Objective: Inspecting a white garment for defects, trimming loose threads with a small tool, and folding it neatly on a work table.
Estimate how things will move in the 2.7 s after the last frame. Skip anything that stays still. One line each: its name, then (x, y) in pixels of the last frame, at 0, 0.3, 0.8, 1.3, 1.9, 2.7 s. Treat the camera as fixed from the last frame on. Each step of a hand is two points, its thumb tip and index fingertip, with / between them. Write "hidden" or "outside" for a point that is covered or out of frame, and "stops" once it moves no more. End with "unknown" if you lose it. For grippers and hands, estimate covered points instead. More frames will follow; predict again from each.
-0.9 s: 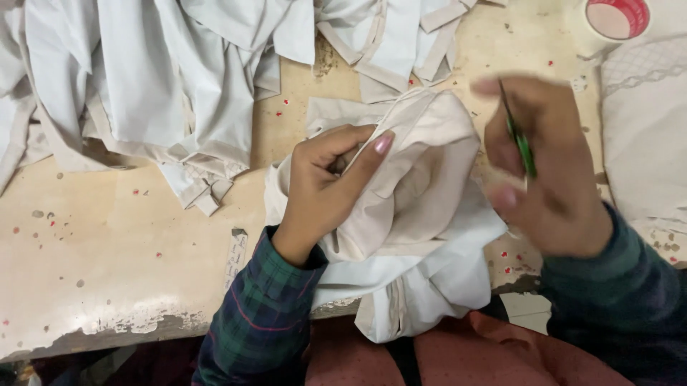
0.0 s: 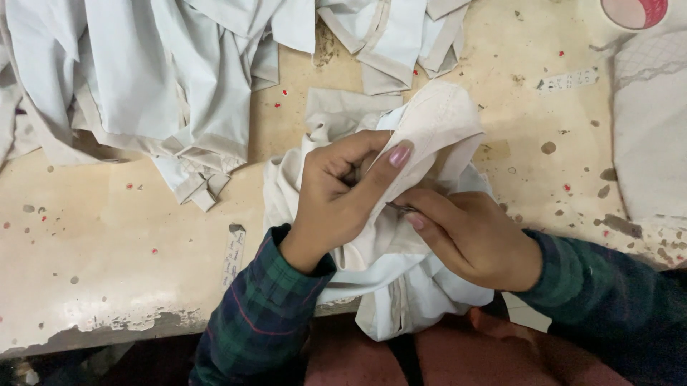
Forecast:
right hand: (415, 220)/(397, 203) (414, 221)/(398, 205) (414, 220)/(397, 205) (414, 216)/(400, 203) (428, 212)/(404, 198) (423, 212)/(401, 194)

